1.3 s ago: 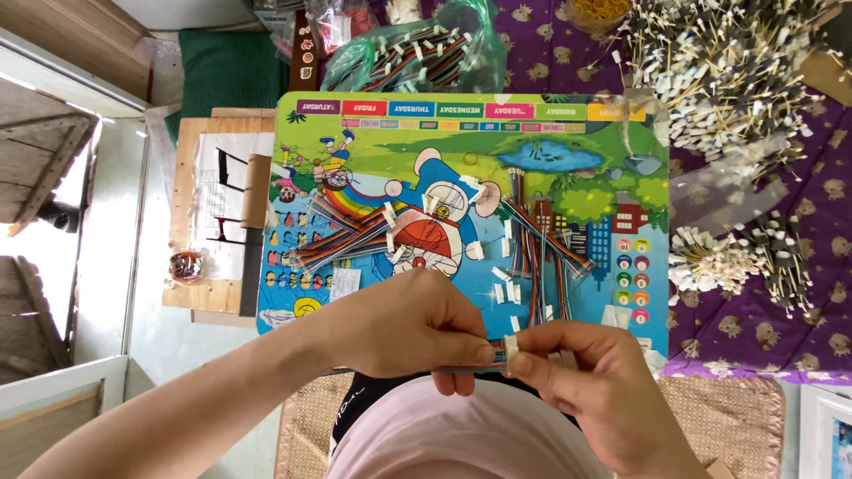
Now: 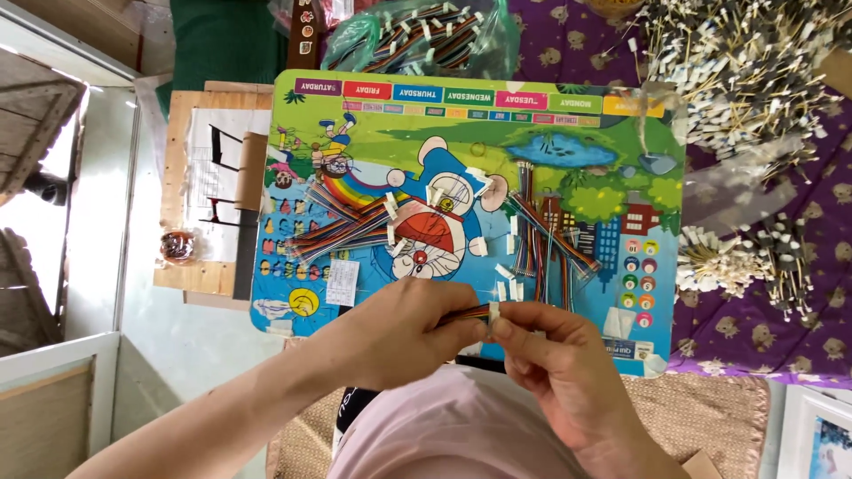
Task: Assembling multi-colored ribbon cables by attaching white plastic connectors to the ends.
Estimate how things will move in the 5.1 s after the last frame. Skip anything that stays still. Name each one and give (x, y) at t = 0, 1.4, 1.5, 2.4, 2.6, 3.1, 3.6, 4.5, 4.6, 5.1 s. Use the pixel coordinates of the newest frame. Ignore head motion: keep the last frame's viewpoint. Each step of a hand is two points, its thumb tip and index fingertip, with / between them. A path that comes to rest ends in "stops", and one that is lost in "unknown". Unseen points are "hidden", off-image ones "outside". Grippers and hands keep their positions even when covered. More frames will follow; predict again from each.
multi-colored ribbon cable: hidden (560, 196) (565, 194) (541, 231) (534, 231) (520, 229) (546, 224) (521, 239) (528, 240) (510, 275)
left hand: (485, 324)/(446, 340) (568, 257)/(569, 263) (570, 254)/(562, 265) (566, 318)/(593, 296) (566, 291)/(580, 280) (546, 249)/(555, 266) (544, 276)/(563, 263) (551, 265)/(560, 278) (545, 265)/(555, 275) (512, 184)/(534, 186)
right hand: (498, 329)/(495, 312) (575, 285)/(565, 280) (569, 282)/(568, 283) (558, 315)/(553, 320) (547, 316)/(546, 305) (548, 327)/(570, 344) (566, 323)/(538, 331) (539, 327)/(533, 337) (539, 329)/(532, 342) (528, 362)/(512, 364)

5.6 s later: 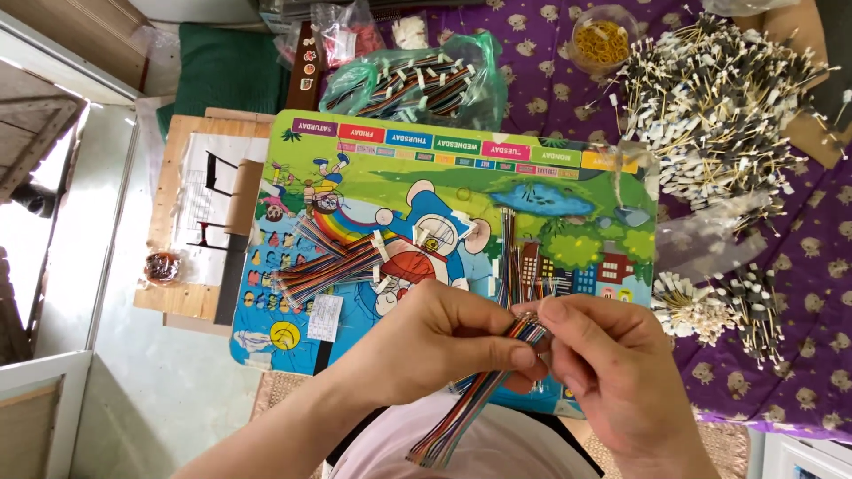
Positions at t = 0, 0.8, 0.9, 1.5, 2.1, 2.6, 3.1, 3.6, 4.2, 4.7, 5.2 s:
multi-colored ribbon cable: (479, 389) (477, 367) (477, 368) (475, 368) (472, 374) (462, 380) (452, 356) (506, 285) (493, 274) (486, 272) (484, 272)
left hand: (530, 356)/(527, 369) (527, 315)/(489, 344) (527, 316)/(500, 345) (525, 326)/(483, 350) (520, 337)/(521, 350) (509, 337)/(513, 347) (494, 298)/(502, 310) (496, 346)/(490, 374) (499, 333)/(484, 370) (497, 331)/(508, 338) (499, 328)/(511, 334)
right hand: (551, 307)/(521, 309) (539, 276)/(530, 294) (539, 277)/(532, 300) (536, 291)/(523, 289) (526, 298)/(513, 301) (531, 295)/(501, 305) (511, 326)/(495, 301) (483, 354)/(477, 392) (488, 351)/(498, 388) (482, 366)/(500, 395) (487, 364)/(498, 396)

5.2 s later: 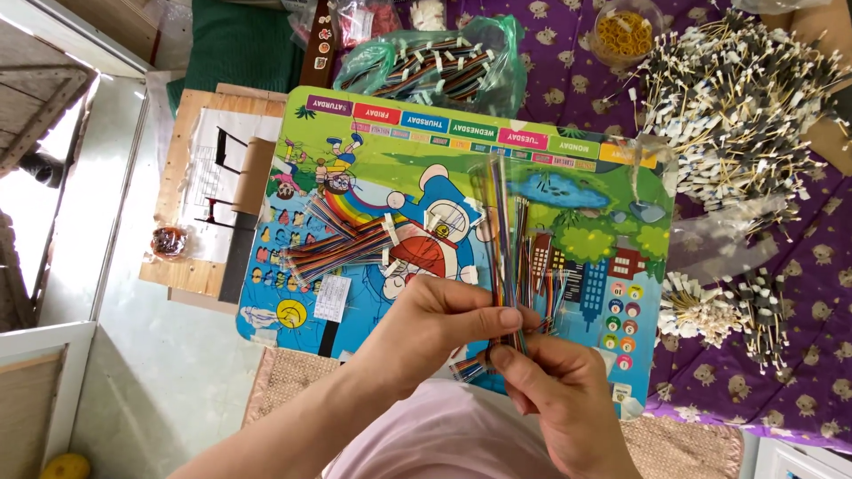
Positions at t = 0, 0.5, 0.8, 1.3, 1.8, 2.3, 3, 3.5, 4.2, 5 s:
multi-colored ribbon cable: (503, 263) (524, 280) (512, 260) (501, 275) (490, 300) (476, 384) (472, 349) (474, 348) (461, 343) (455, 388)
white plastic connector: hidden hidden hidden hidden hidden hidden hidden hidden (556, 312) (532, 345)
left hand: (519, 320)/(529, 327) (521, 329)/(517, 346) (519, 316)/(493, 338) (501, 259)/(510, 262) (481, 221)/(492, 212) (551, 342)/(537, 363) (518, 323)/(525, 332) (518, 322)/(526, 322) (506, 333)/(508, 343) (529, 375)/(531, 380)
right hand: (500, 356)/(509, 389) (512, 348)/(509, 375) (506, 349)/(524, 397) (497, 365)/(515, 404) (487, 389)/(470, 385) (553, 320)/(548, 300) (544, 306)/(529, 301) (541, 299)/(523, 295) (559, 324)/(552, 302) (541, 346)/(527, 330)

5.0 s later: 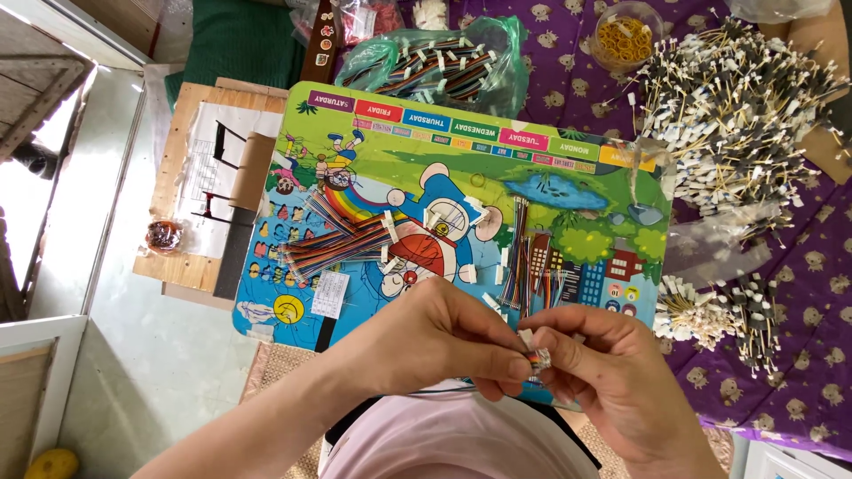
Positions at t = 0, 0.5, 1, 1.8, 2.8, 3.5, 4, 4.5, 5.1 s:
multi-colored ribbon cable: (453, 382) (446, 372) (446, 360) (428, 357) (433, 355) (434, 348) (435, 353) (449, 341) (513, 284)
white plastic connector: (528, 341) (542, 353) (540, 352) (537, 350) (530, 349) (526, 344) (532, 353) (539, 300) (542, 180)
left hand: (527, 369)/(528, 375) (518, 366)/(517, 373) (516, 360)/(511, 370) (513, 355)/(503, 368) (509, 349)/(487, 374) (506, 335)/(482, 360) (501, 335)/(485, 338) (505, 294)/(496, 309) (514, 266)/(503, 211)
right hand: (537, 342)/(524, 326) (553, 360)/(534, 341) (553, 359)/(535, 336) (548, 357)/(541, 339) (537, 363)/(535, 344) (531, 349)/(525, 332) (536, 356)/(526, 337) (563, 316)/(551, 295) (483, 357)/(466, 353)

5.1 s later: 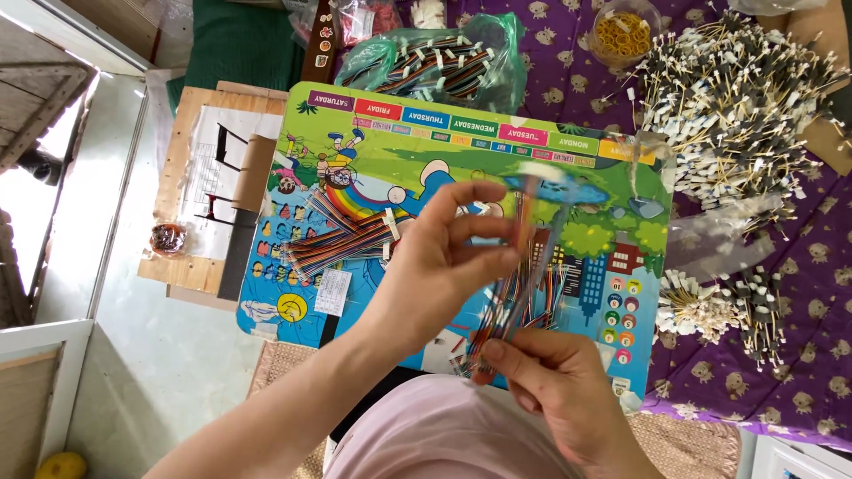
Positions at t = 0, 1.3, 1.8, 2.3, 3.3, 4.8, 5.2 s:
multi-colored ribbon cable: (516, 277) (524, 274) (474, 306) (452, 365) (445, 361) (423, 316) (422, 307)
white plastic connector: (543, 173) (542, 182) (490, 208) (523, 273) (504, 279) hidden hidden
left hand: (516, 257)/(505, 203) (507, 292)/(530, 277) (509, 239)/(523, 237) (541, 317)/(543, 330) (516, 320)/(514, 341) (508, 348)/(484, 354) (500, 329)/(488, 345)
right hand: (487, 350)/(470, 347) (492, 353)/(488, 363) (450, 383)/(459, 397) (566, 305)/(553, 292) (544, 305)/(534, 303) (546, 347)/(539, 324) (531, 333)/(523, 316)

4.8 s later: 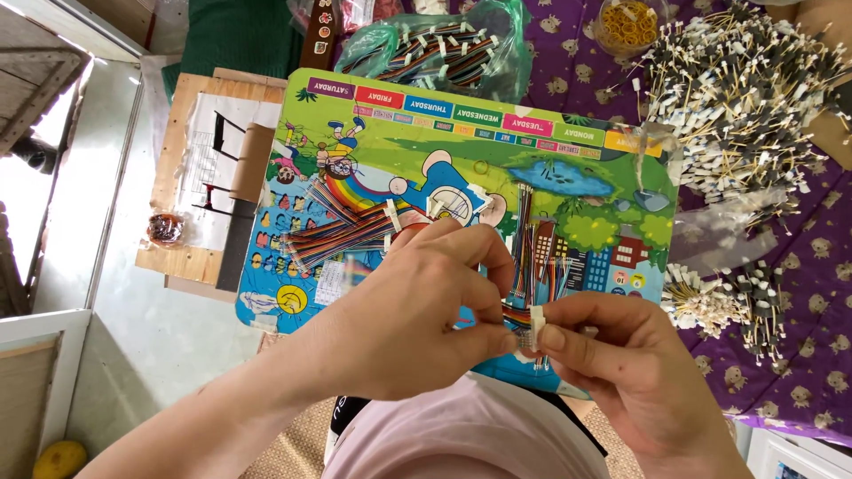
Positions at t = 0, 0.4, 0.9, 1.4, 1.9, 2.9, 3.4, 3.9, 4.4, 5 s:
multi-colored ribbon cable: (426, 306) (424, 297) (427, 273) (428, 270) (352, 245) (346, 226) stops
white plastic connector: (538, 325) (524, 315) (519, 314) (518, 303) hidden hidden hidden hidden hidden hidden
multi-colored ribbon cable: (523, 237) (523, 237) (523, 237) (523, 237) (523, 237) (541, 243) (534, 254) (511, 217) (567, 247) (489, 310)
left hand: (513, 339)/(488, 346) (505, 319)/(492, 336) (499, 314)/(489, 329) (494, 299)/(484, 308) (402, 255)/(410, 244) (519, 280)/(515, 281) (519, 273)/(513, 274) (513, 266)/(505, 289) (509, 289)/(502, 296) (488, 212)/(488, 217)
right hand: (550, 338)/(543, 316) (535, 324)/(527, 307) (524, 328)/(525, 307) (526, 317)/(524, 298) (535, 298)/(532, 289) (513, 284)/(524, 284) (529, 278)/(526, 274) (537, 277)/(528, 282) (538, 303)/(502, 328) (496, 345)/(481, 366)

